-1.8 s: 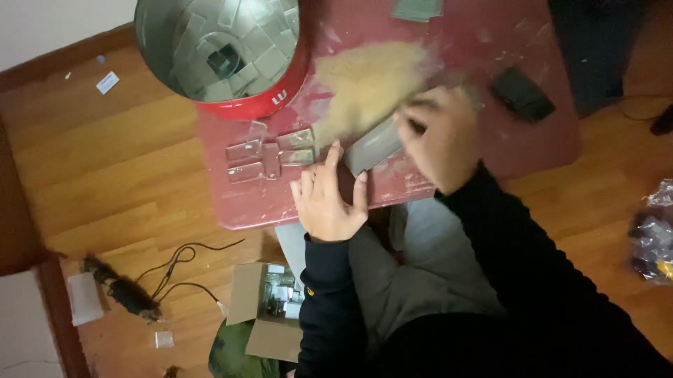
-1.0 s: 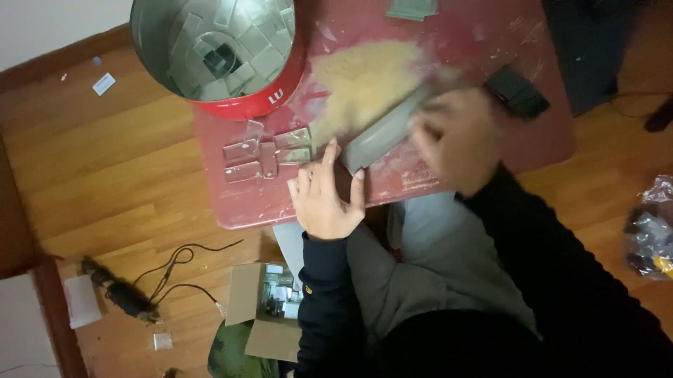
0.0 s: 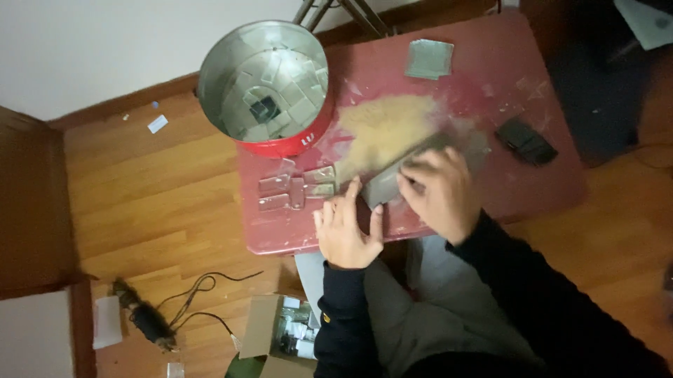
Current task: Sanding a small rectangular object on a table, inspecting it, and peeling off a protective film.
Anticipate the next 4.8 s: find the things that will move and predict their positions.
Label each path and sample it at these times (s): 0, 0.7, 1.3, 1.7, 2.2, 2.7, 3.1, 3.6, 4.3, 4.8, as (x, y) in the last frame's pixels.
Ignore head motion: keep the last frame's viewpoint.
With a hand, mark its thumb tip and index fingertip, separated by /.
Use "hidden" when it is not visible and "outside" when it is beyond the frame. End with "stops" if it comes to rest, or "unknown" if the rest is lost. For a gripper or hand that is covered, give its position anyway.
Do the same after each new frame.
small clear rectangular glass piece: (414, 183) (432, 179) (429, 180) (422, 168) (434, 177) (421, 188) (440, 175) (415, 189) (431, 189) (419, 177)
right hand: (400, 176)/(402, 175) (417, 174)/(417, 169) (416, 175)/(417, 173) (410, 160)/(409, 158) (421, 169)/(422, 168) (407, 184)/(408, 180) (429, 168)/(428, 166) (401, 182)/(401, 179) (420, 183)/(416, 180) (410, 166)/(408, 169)

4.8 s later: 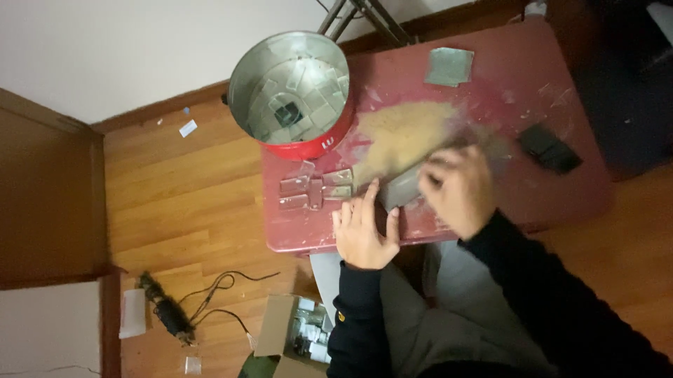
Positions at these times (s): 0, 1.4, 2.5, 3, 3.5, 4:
small clear rectangular glass piece: (433, 180) (446, 185) (431, 181) (457, 166) (432, 191) (433, 193)
right hand: (424, 169)/(423, 171) (433, 177)/(432, 175) (421, 173)/(420, 173) (449, 158)/(445, 158) (417, 181)/(417, 183) (420, 186)/(420, 185)

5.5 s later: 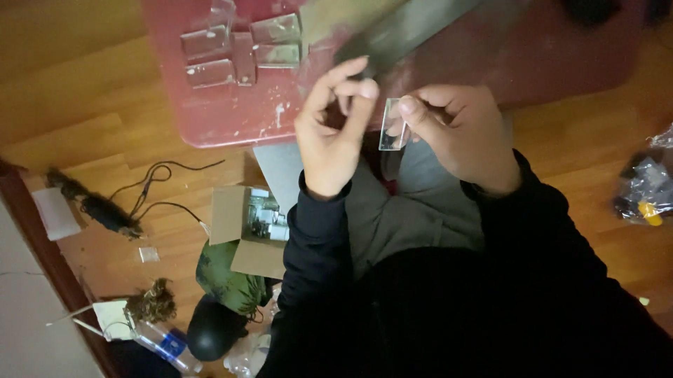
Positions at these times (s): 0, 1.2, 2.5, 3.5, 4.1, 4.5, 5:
small clear rectangular glass piece: (394, 124) (413, 99) (393, 103) (394, 107) (435, 17) (414, 34) (419, 28)
left hand: (376, 97)/(364, 64) (405, 119)/(384, 69) (377, 110)/(363, 72) (381, 112)/(364, 76) (344, 74)/(337, 57) (354, 75)/(343, 55) (355, 74)/(345, 56)
right hand: (402, 108)/(393, 119) (421, 90)/(410, 87) (383, 125)/(390, 92) (386, 133)/(391, 91) (409, 44)/(422, 17) (389, 53)/(398, 31) (392, 55)/(403, 26)

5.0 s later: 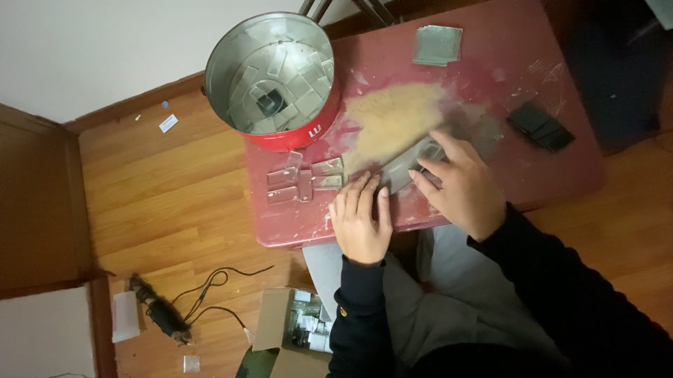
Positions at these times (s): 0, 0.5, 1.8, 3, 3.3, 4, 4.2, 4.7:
small clear rectangular glass piece: (427, 159) (430, 170) (417, 169) (450, 149) (436, 157) (410, 170) (433, 153) (415, 174)
left hand: (386, 187)/(379, 176) (388, 188)/(380, 175) (403, 192)/(377, 173) (403, 196)/(366, 170) stops
right hand: (411, 174)/(416, 158) (414, 181)/(420, 161) (401, 175)/(404, 163) (433, 154)/(434, 153) (419, 168)/(419, 162) (397, 178)/(397, 173) (423, 158)/(422, 155) (405, 181)/(404, 179)

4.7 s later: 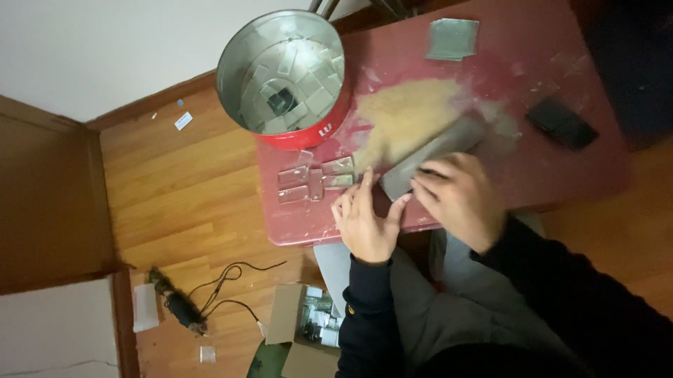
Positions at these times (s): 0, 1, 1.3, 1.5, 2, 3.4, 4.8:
small clear rectangular glass piece: (425, 174) (449, 160) (452, 159) (424, 163) (443, 146) (454, 161) (456, 142)
right hand: (414, 182)/(413, 179) (440, 174)/(435, 167) (437, 167)/(433, 164) (410, 174)/(408, 173) (430, 151)/(429, 148) (441, 169)/(440, 167) (444, 146)/(444, 146)

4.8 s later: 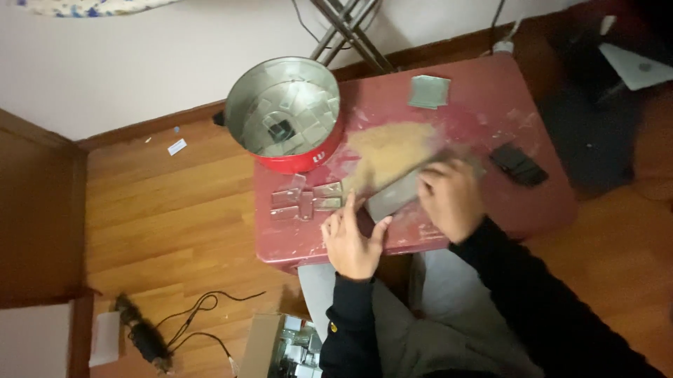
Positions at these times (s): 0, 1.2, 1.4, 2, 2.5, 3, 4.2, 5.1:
small clear rectangular glass piece: (429, 177) (436, 183) (417, 193) (408, 190) (421, 178) (409, 198) (410, 197) (407, 204)
right hand: (419, 181)/(419, 181) (427, 189)/(426, 188) (407, 200)/(405, 199) (397, 197)/(397, 198) (414, 181)/(410, 179) (400, 204)/(398, 205) (400, 202)/(399, 201) (398, 209)/(396, 207)

